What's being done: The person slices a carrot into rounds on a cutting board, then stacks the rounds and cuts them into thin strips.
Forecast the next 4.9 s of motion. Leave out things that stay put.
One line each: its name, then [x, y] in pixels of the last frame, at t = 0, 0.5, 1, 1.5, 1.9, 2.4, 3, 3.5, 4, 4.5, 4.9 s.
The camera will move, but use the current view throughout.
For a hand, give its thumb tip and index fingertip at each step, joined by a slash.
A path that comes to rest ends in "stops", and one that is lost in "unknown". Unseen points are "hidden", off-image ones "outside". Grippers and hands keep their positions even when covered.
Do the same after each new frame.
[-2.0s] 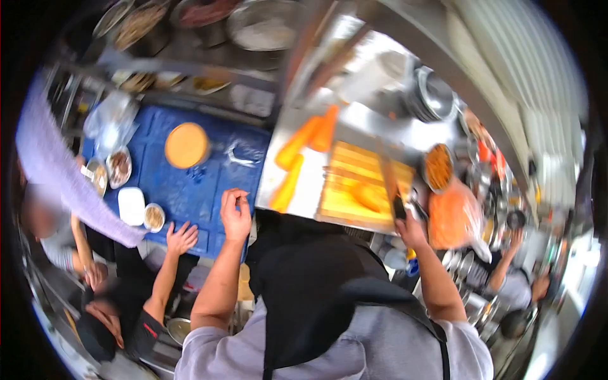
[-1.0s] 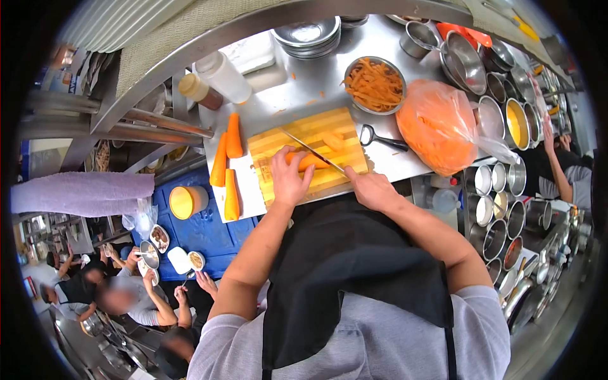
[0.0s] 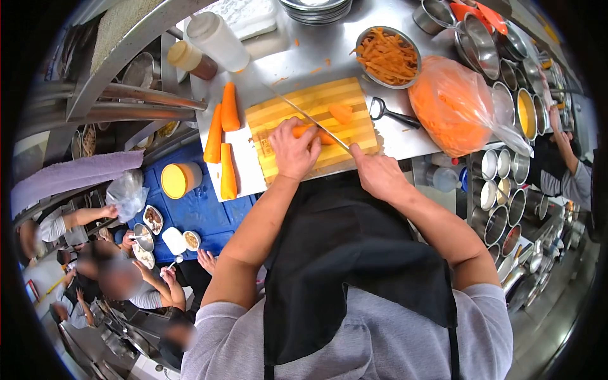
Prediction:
long kitchen knife with black handle: [317, 124] [312, 119] [317, 123] [313, 119] [315, 123] [315, 122] [307, 119] [317, 122] [314, 125] [306, 118] [313, 124]
right hand: [365, 165]/[359, 154] [356, 160]/[350, 147] [366, 165]/[360, 154] [358, 159]/[356, 149] [363, 166]/[359, 157] [357, 163]/[356, 153] [345, 158]/[346, 149] [351, 161]/[354, 151] [361, 169]/[359, 162] [351, 159]/[349, 152] [359, 168]/[356, 160]

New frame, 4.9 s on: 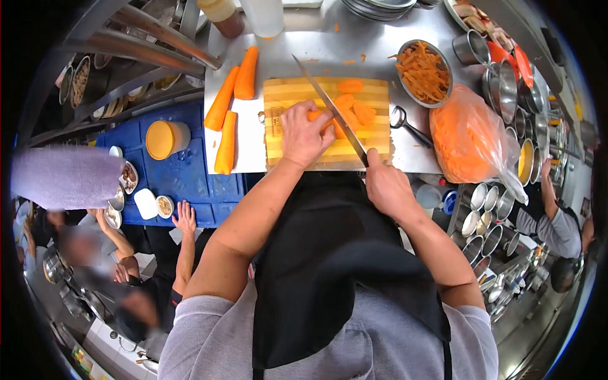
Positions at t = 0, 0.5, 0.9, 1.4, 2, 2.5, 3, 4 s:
long kitchen knife with black handle: [338, 117] [333, 109] [337, 117] [327, 108] [330, 110] [341, 129] [346, 137] [344, 135]
right hand: [374, 174]/[373, 165] [367, 164]/[368, 157] [369, 174]/[372, 166] [359, 160]/[358, 150] [364, 163]/[363, 152] [379, 186]/[379, 180] [384, 195]/[384, 189] [378, 189]/[378, 183]

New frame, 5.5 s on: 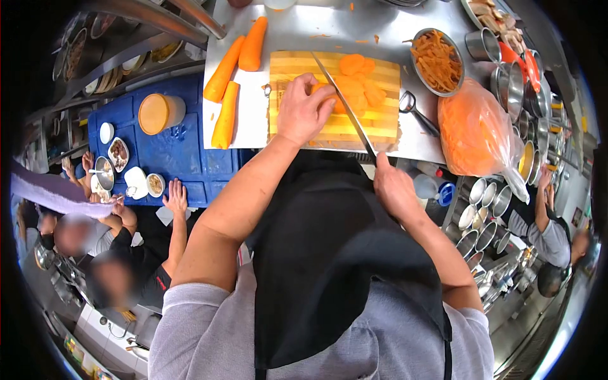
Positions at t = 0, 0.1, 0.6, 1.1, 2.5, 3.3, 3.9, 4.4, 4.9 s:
right hand: [382, 173]/[383, 167] [376, 167]/[377, 161] [384, 180]/[386, 173] [389, 181]/[390, 174] [382, 173]/[384, 166] [378, 167]/[379, 161] [388, 187]/[390, 181] [376, 165]/[380, 158] [387, 185]/[391, 180]

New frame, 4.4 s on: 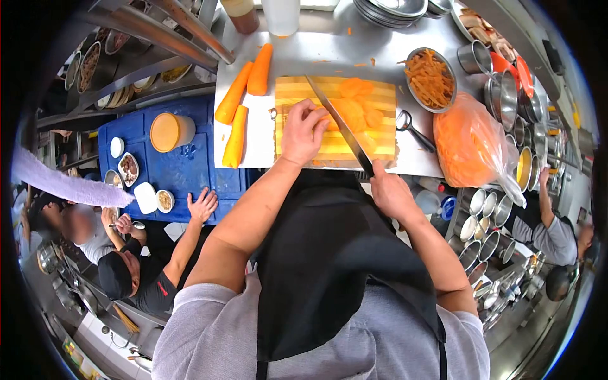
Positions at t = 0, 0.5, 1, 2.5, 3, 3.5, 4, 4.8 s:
long kitchen knife with black handle: [345, 132] [353, 144] [342, 131] [347, 139] [339, 132] [347, 137] [343, 135] [346, 139]
right hand: [375, 181]/[378, 175] [385, 199]/[388, 194] [373, 180]/[376, 174] [384, 194]/[384, 188] [370, 183]/[371, 179] [378, 194]/[383, 187] [374, 190]/[374, 182] [381, 195]/[384, 187]

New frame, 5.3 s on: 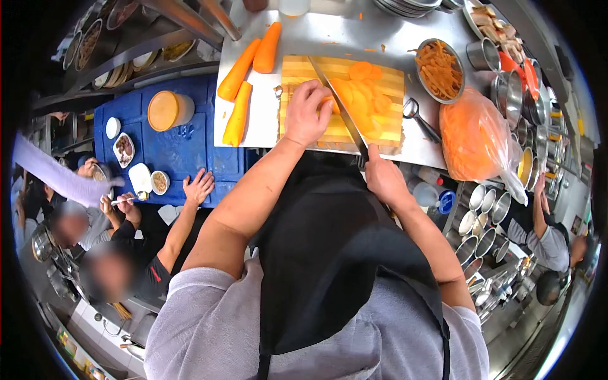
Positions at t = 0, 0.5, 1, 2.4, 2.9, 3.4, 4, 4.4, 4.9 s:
right hand: [370, 166]/[373, 158] [380, 179]/[384, 172] [367, 168]/[368, 161] [366, 165]/[366, 157] [376, 174]/[380, 166] [374, 176]/[374, 167] stops

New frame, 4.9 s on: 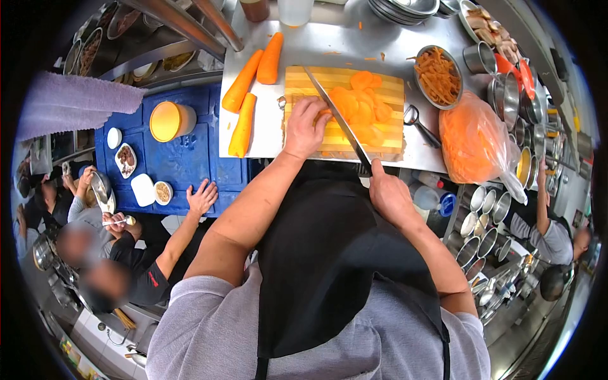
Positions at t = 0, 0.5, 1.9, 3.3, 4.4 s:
long kitchen knife with black handle: [345, 125] [337, 121] [406, 121] [414, 134] [411, 137]
peeled carrot: [322, 114] [325, 113] [325, 118] hidden [303, 135]
left hand: [327, 115]/[324, 106] [328, 116]/[325, 108] [328, 126]/[329, 112] [334, 121]/[346, 94] [327, 108]/[347, 99]
right hand: [378, 180]/[378, 174] [366, 169]/[367, 161] [406, 170]/[410, 163] [409, 180]/[412, 173] [407, 182]/[411, 174]

